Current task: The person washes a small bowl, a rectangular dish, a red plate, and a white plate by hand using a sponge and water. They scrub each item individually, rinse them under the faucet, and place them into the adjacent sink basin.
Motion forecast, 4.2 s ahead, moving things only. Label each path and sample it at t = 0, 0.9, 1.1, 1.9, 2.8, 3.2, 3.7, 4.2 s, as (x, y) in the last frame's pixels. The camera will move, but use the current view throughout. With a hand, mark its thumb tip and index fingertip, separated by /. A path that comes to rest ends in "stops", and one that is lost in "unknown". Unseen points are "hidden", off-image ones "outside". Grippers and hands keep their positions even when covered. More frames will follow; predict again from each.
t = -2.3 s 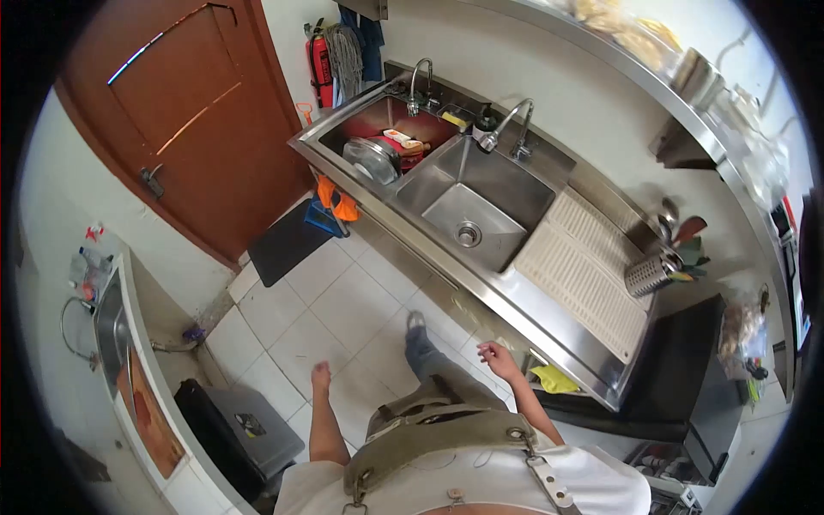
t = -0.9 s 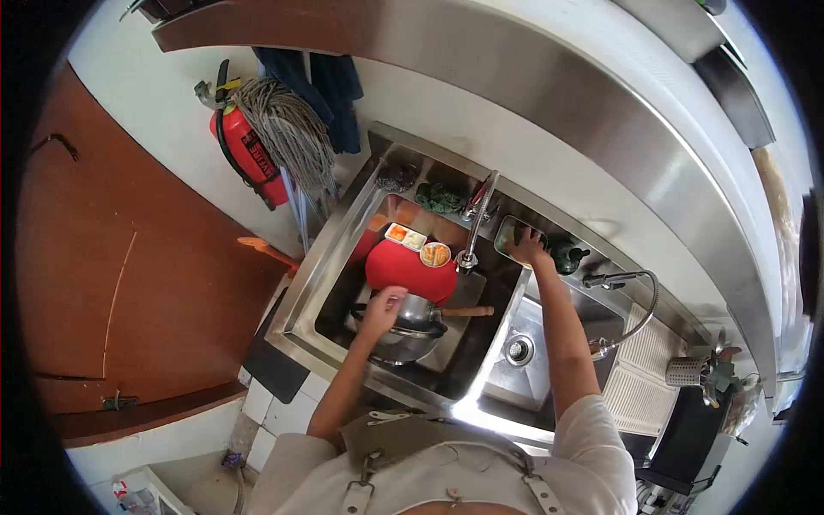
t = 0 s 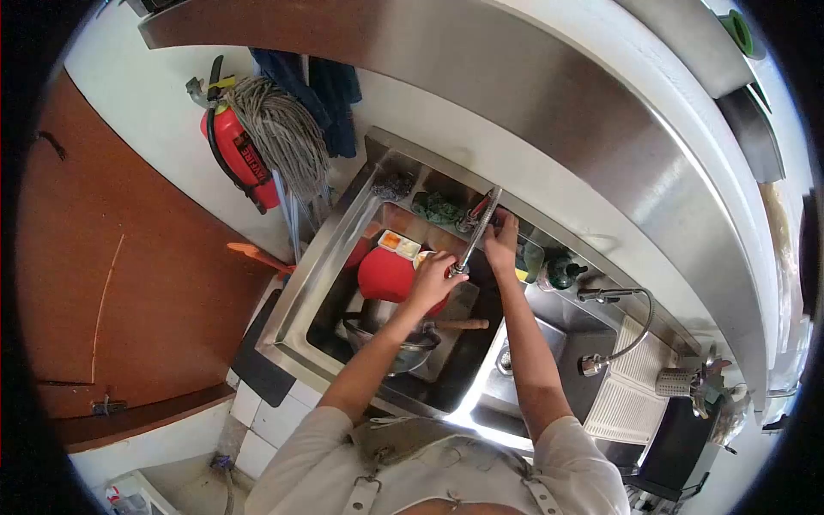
chrome gooseneck faucet: (480, 225) (474, 215) (474, 213) (475, 213) (471, 210) (468, 203) (466, 200) (464, 197)
left hand: (464, 275)/(454, 262) (451, 261)/(449, 247) (452, 263)/(450, 250) (457, 268)/(455, 254) (449, 261)/(451, 245) (437, 254)/(443, 238) (435, 250)/(439, 235) (428, 248)/(435, 233)
right hand: (487, 226)/(491, 213) (486, 349)/(483, 340) (498, 378)/(497, 369) (504, 391)/(504, 381) (498, 387)/(499, 378) (495, 393)/(496, 384) stops

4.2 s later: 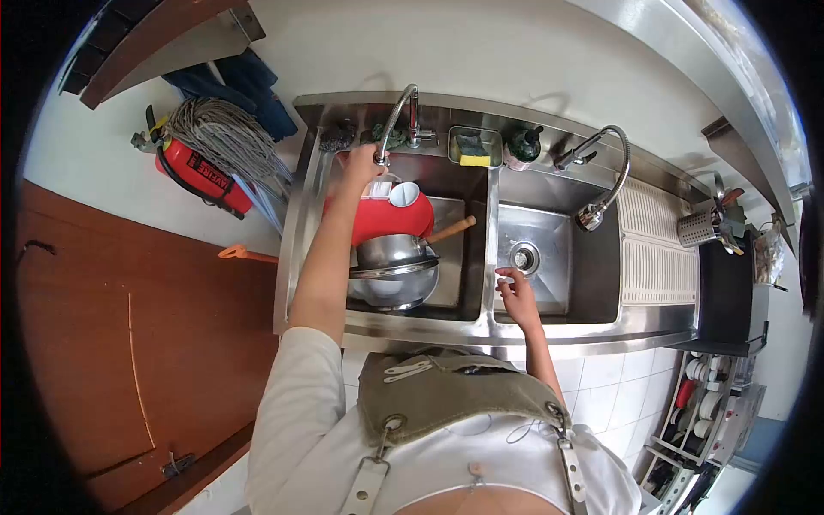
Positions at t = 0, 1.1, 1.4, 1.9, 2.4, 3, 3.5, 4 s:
yellow and green sponge: (474, 152) (474, 152) (474, 152) (474, 152) (474, 152) (471, 155) (465, 141) (417, 202)
left hand: (384, 170)/(385, 154) (372, 167)/(374, 151) (376, 170)/(378, 154) (392, 176)/(392, 160) (394, 178)/(393, 163) (412, 213)/(404, 213) (411, 200)/(406, 204) (407, 216)/(421, 203)
right hand: (501, 281)/(499, 272) (501, 285)/(500, 277) (499, 284)/(498, 277) (476, 271)/(473, 265) (443, 159)/(434, 160) (457, 152)/(475, 143) (464, 148)/(471, 137) (420, 218)/(423, 203)

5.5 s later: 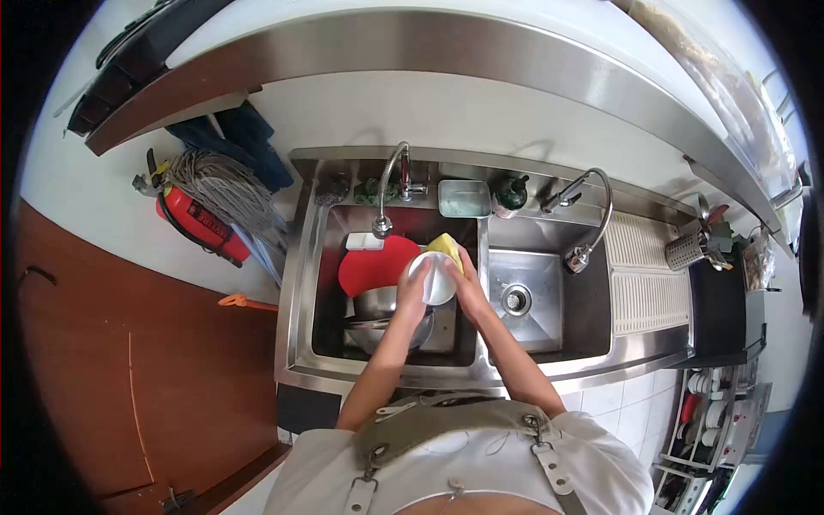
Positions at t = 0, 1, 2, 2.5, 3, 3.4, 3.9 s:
small round white bowl: (431, 278) (457, 295) (493, 327) hidden hidden hidden hidden
white rectangular divided dish: (364, 241) (364, 241) (364, 241) (364, 241) (361, 242) (380, 256) (394, 257)
yellow and green sponge: (445, 247) hidden (495, 341) (501, 333) (509, 323) (517, 312) (515, 305)
left hand: (427, 260)/(431, 255) (449, 276)/(446, 273) (379, 275)/(382, 270) (364, 255)/(361, 258) (362, 251)/(359, 254) (377, 265)/(380, 252) (386, 274)/(399, 256)
right hand: (449, 260)/(446, 246) (457, 291)/(463, 293) (492, 344)/(496, 336) (484, 336)/(488, 335) (487, 308)/(491, 308) (511, 316)/(516, 313) (522, 295)/(522, 299)

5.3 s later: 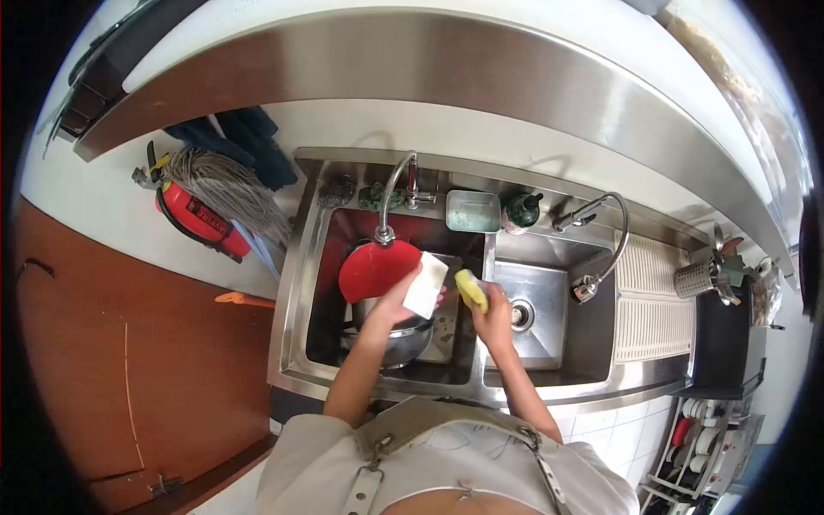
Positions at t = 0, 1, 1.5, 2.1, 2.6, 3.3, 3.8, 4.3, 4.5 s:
white rectangular divided dish: (425, 285) (430, 303) (436, 304) (434, 305) (430, 291) (444, 303) (453, 305) (464, 304) (473, 311)
yellow and green sponge: (471, 291) (437, 299) (444, 296) (445, 292) (429, 321) (470, 283) (475, 299) (489, 308) (517, 303)
left hand: (418, 266)/(438, 274) (419, 280)/(442, 287) (423, 279)/(448, 287) (427, 287)/(445, 293) (414, 274)/(447, 280) (441, 286)/(445, 279) (455, 281)/(457, 281) (448, 282)/(453, 271) (459, 313)/(463, 307)
right hand: (478, 304)/(482, 287) (441, 305)/(436, 292) (451, 301)/(452, 288) (451, 295)/(458, 285) (435, 329)/(433, 313) (460, 299)/(467, 273) (458, 297)/(457, 299) (478, 304)/(477, 310) (512, 291)/(499, 301)

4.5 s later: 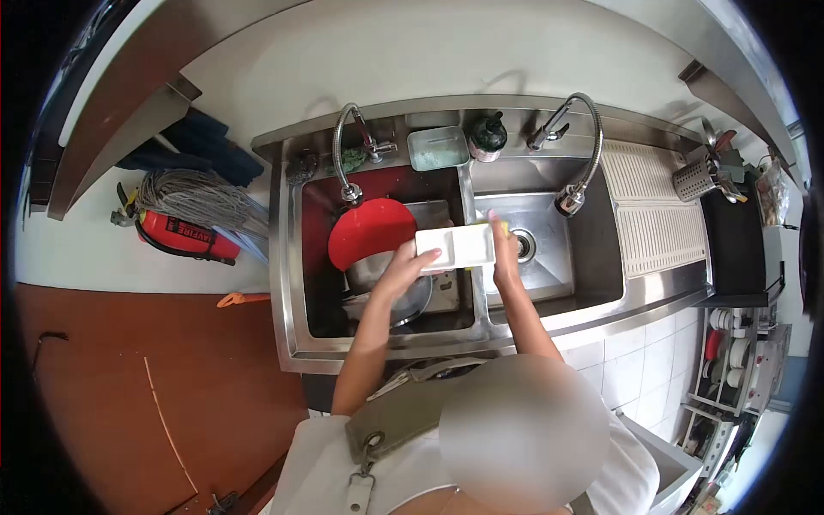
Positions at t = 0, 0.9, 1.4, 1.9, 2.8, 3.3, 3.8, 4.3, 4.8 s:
white rectangular divided dish: (456, 247) (438, 239) (457, 232) (516, 253) (515, 272) (514, 282) stops
red plate: (371, 233) (371, 233) (371, 233) (371, 233) (373, 236) (374, 233) (370, 229) (351, 255) (375, 293)
yellow and green sponge: (501, 229) (461, 254) (479, 249) (527, 257) hidden hidden hidden (480, 191) (432, 152)
left hand: (438, 251)/(443, 245) (425, 251)/(422, 225) (437, 232)/(431, 227) (434, 238)/(423, 221) (340, 262)/(338, 268) (344, 250)/(345, 245) (345, 233)/(343, 228) (331, 292)/(332, 289) (354, 346)/(352, 326)
right hand: (491, 217)/(482, 232) (464, 255)/(465, 242) (475, 238)/(479, 228) (517, 254)/(529, 258) (498, 284)/(503, 282) (502, 287)/(507, 286) (513, 280)/(518, 276) (489, 202)/(494, 174) (436, 154)/(438, 148)

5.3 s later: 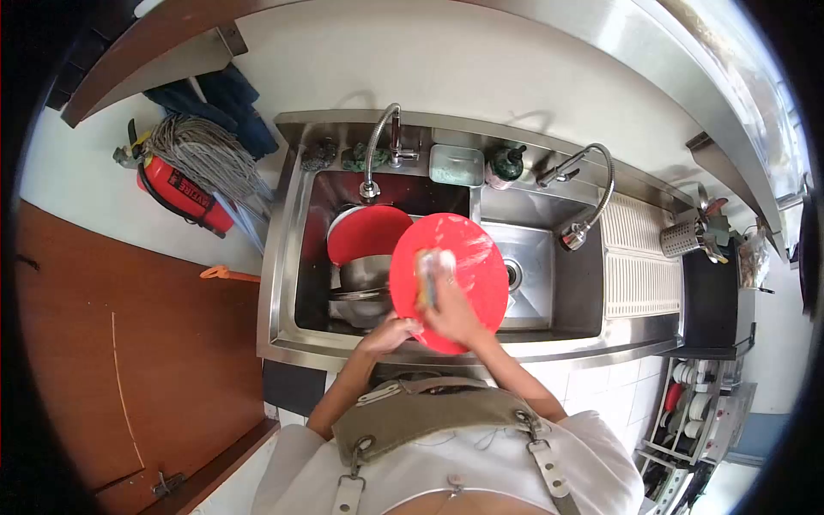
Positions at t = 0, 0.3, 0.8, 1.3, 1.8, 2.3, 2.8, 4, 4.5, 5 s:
red plate: (448, 283) (465, 284) (459, 269) (460, 266) (457, 254) (469, 228) (486, 217) (453, 281) (534, 274) (527, 265)
yellow and green sponge: (434, 273) (461, 235) (419, 257) (434, 276) (545, 240) (558, 265) (564, 268) hidden (540, 326) (524, 291)
left hand: (416, 324)/(423, 315) (429, 334)/(437, 316) (423, 313)/(428, 290) (421, 320)/(426, 293) (412, 314)/(412, 300) (390, 249)/(391, 228) (422, 246)/(424, 233) (397, 282)/(398, 266) (424, 267)/(427, 249) (337, 271)/(338, 259)
right hand: (428, 300)/(435, 266) (452, 262)/(456, 229) (425, 288)/(418, 253) (437, 304)/(420, 274) (542, 249)/(534, 226) (534, 250)/(530, 231) (537, 253)/(529, 236) (509, 288)/(488, 281) (553, 301)/(552, 295) (533, 277)/(534, 271)

